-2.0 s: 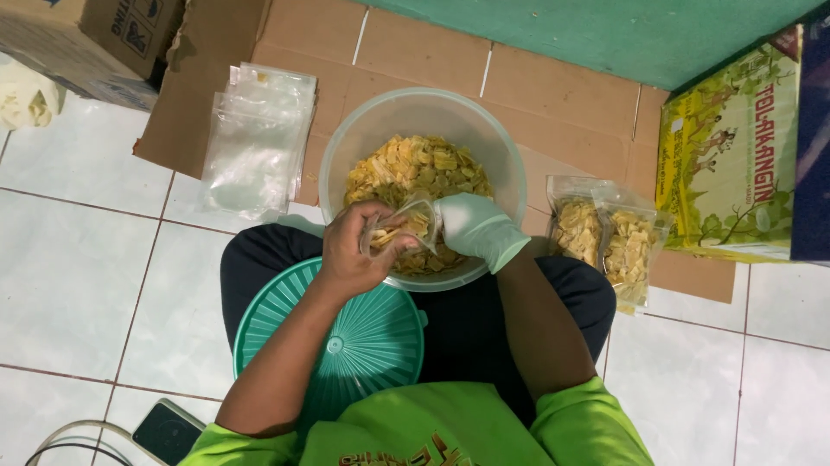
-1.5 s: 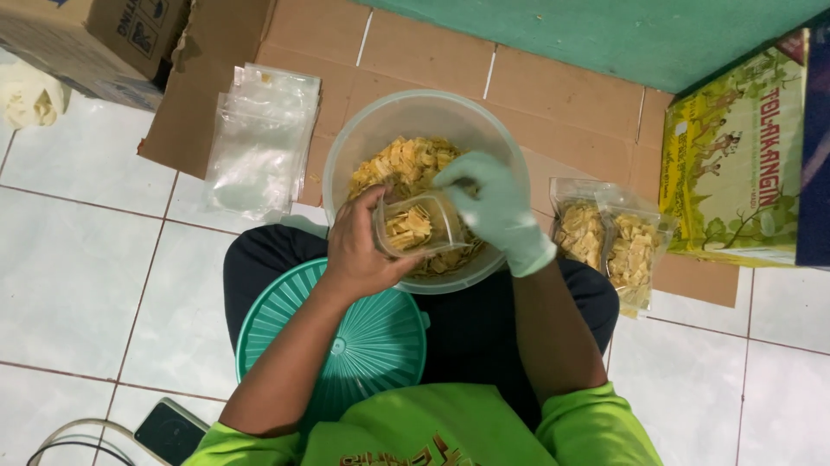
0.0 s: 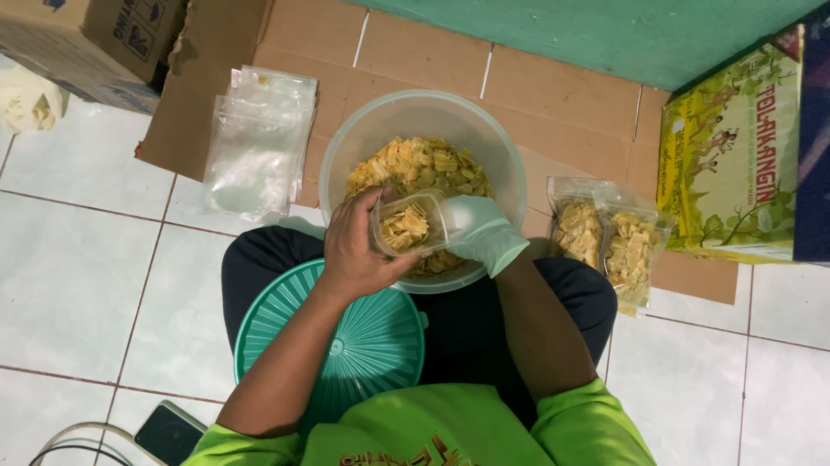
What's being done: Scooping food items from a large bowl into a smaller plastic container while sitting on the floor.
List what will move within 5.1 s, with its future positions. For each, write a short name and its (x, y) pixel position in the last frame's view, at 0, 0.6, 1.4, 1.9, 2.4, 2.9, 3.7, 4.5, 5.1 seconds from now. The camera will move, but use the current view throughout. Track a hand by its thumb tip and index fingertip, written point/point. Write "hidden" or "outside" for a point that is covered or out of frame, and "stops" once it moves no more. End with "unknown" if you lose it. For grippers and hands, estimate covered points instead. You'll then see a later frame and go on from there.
right hand: (431, 224)/(444, 230) (424, 200)/(421, 192) (454, 224)/(454, 206) (442, 210)/(432, 183) (441, 244)/(446, 239) (434, 236)/(440, 233) (455, 220)/(454, 197) (437, 256)/(436, 227) (425, 240)/(438, 238)

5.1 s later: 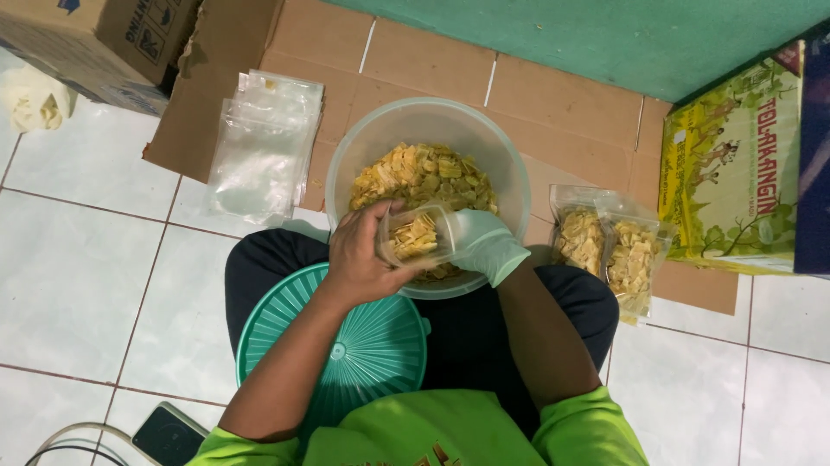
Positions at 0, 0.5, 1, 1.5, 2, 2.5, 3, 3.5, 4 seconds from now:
right hand: (429, 245)/(442, 244) (440, 247)/(448, 239) (446, 234)/(437, 217) (451, 227)/(445, 201) (465, 196)/(454, 169) (446, 254)/(448, 242) (446, 219)/(448, 210) (434, 234)/(422, 219) (450, 204)/(439, 181)

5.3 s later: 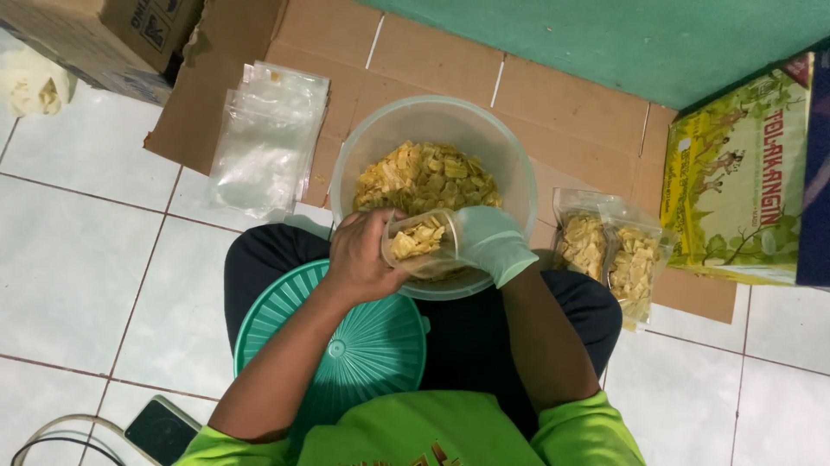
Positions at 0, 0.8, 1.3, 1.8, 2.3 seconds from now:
left hand: (431, 264)/(398, 215) (442, 268)/(403, 200) (441, 266)/(404, 205) (436, 266)/(403, 204) (390, 265)/(410, 191)
right hand: (453, 238)/(462, 244) (446, 234)/(446, 211) (431, 235)/(425, 222) (473, 219)/(470, 188) (439, 280)/(423, 206)

